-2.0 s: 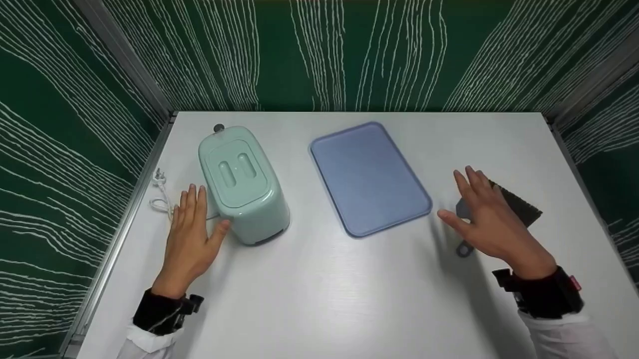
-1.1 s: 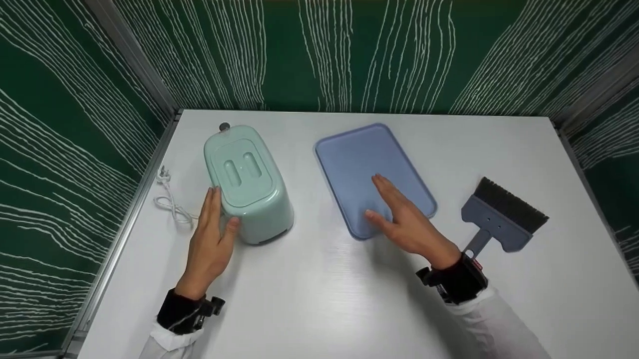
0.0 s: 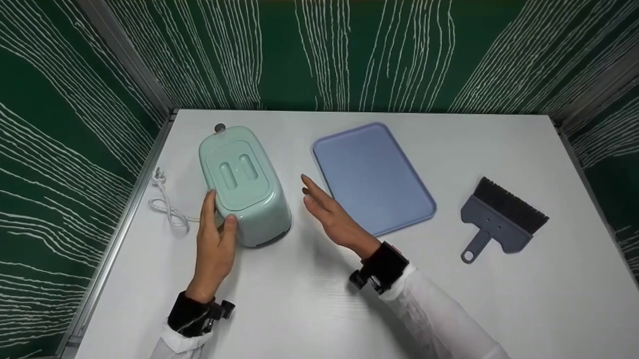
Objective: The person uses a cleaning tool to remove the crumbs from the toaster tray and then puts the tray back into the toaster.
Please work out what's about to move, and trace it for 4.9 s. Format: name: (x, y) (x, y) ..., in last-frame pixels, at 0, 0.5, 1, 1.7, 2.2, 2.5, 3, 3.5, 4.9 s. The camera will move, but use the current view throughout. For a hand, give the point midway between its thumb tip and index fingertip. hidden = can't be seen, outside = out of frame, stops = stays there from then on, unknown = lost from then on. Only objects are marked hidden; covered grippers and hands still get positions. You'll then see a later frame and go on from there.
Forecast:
mint green toaster: (245, 186) (244, 186) (245, 187) (247, 193) (249, 197) (250, 200) stops
right hand: (316, 184) (300, 190) (301, 191) (304, 199) (307, 205) (308, 209) (308, 214) (308, 239) (296, 257)

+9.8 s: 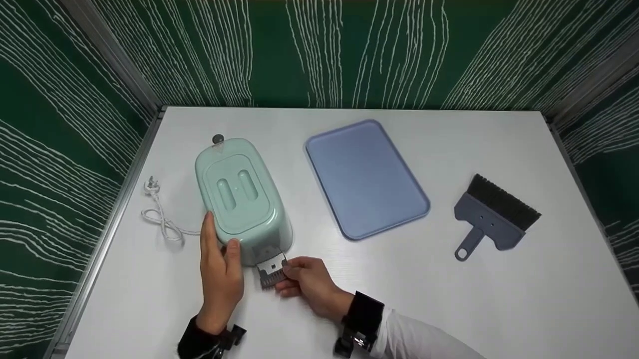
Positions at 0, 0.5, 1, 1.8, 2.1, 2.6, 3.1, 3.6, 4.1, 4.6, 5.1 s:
metal crumb tray with gray handle: (273, 269) (274, 272) (275, 276) (278, 282) (280, 285) (283, 288) (286, 292) (286, 294) (289, 296) (293, 298) (298, 301)
right hand: (295, 267) (297, 273) (299, 281) (306, 294) (309, 299) (316, 306) (320, 313) (323, 316) (325, 316) (331, 319) (338, 321)

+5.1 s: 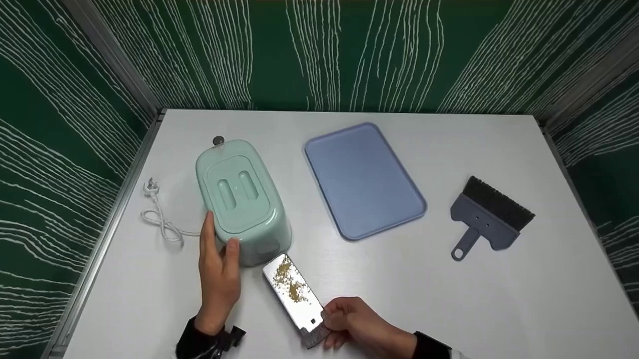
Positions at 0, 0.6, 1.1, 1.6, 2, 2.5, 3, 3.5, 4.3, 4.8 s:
metal crumb tray with gray handle: (298, 300) (311, 285) (323, 268) (328, 255) (334, 249) (340, 239) (349, 227) (355, 219) stops
left hand: (235, 222) (236, 222) (235, 222) (236, 221) (236, 220) (242, 226) (290, 249) (331, 245) (353, 251) (354, 247)
right hand: (337, 320) (348, 308) (358, 294) (362, 284) (363, 278) (368, 270) (372, 262) (374, 255) (372, 253) (369, 253)

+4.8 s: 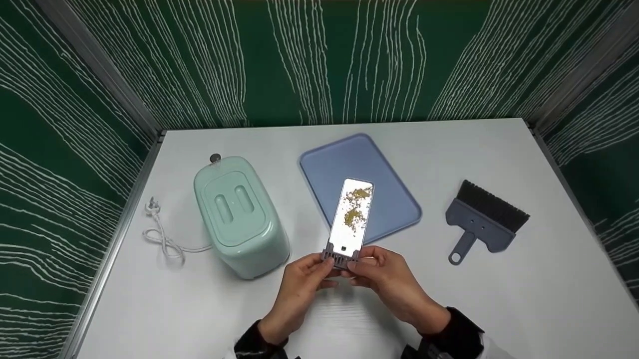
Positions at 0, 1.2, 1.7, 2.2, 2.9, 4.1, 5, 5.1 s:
blue plastic tray: (360, 189) (360, 189) (360, 189) (360, 191) (362, 193) (365, 207) (368, 219) (368, 221)
left hand: (349, 255) (333, 250) (330, 249) (330, 249) (330, 249) (330, 249) (325, 232) (324, 232)
right hand: (364, 260) (381, 242) (416, 210) (432, 205) (432, 214) (443, 243) (440, 267) (439, 271)

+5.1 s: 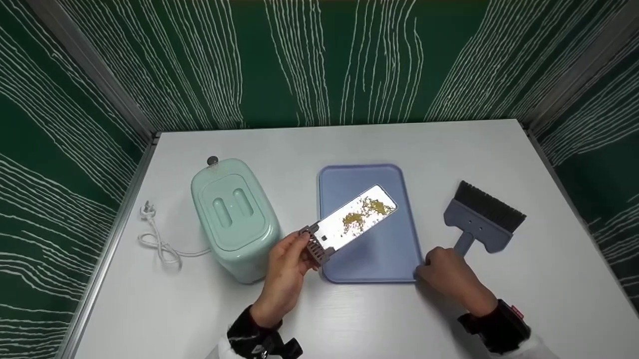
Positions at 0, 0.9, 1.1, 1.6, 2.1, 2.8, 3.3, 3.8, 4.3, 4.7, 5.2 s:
blue plastic tray: (369, 222) (373, 235) (374, 238) (375, 246) stops
blue-gray hand brush: (482, 218) (482, 218) (482, 218) (482, 218) (482, 218) (482, 218) (482, 218) (474, 217) (474, 211) (478, 204) (482, 204)
left hand: (326, 234) (332, 230) stops
right hand: (439, 271) (437, 289) (439, 292) (444, 301) (446, 306) (469, 258) (468, 254) (476, 257) (494, 239) (509, 217) (519, 209)

